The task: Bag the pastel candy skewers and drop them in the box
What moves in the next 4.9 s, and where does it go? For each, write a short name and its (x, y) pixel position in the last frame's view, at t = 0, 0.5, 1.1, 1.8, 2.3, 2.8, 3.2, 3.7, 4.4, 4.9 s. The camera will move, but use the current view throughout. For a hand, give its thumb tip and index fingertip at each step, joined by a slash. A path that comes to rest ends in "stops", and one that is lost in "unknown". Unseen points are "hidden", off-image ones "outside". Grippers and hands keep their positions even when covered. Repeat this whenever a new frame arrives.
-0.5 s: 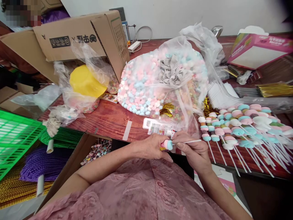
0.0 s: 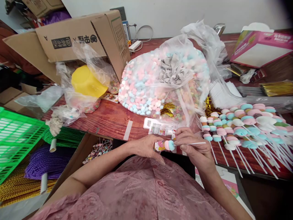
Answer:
pastel candy skewer: (166, 145) (161, 145) (164, 140) (159, 144) (163, 133) (161, 142) (148, 147) (159, 139) (154, 135) (140, 144)
clear printed candy wrapper: (160, 146) (161, 145) (165, 140) (160, 144) (164, 133) (161, 142) (148, 147) (159, 139) (154, 135) (140, 144)
left hand: (167, 167)/(165, 154) (171, 157)/(168, 150) (178, 152)/(177, 144) (170, 136)/(170, 140) (170, 127)/(169, 130) (162, 127)/(163, 136) (161, 136)/(161, 142) (157, 140)/(156, 144) (153, 139)/(151, 145) (149, 133)/(149, 137)
right hand: (181, 147)/(175, 146) (168, 143)/(165, 145) (176, 136)/(170, 133) (176, 128)/(172, 124) (171, 129)/(168, 132) (165, 126)/(160, 125) (167, 135)/(154, 131) (162, 136)/(163, 142) (159, 133)/(160, 139) (161, 101)/(159, 104)

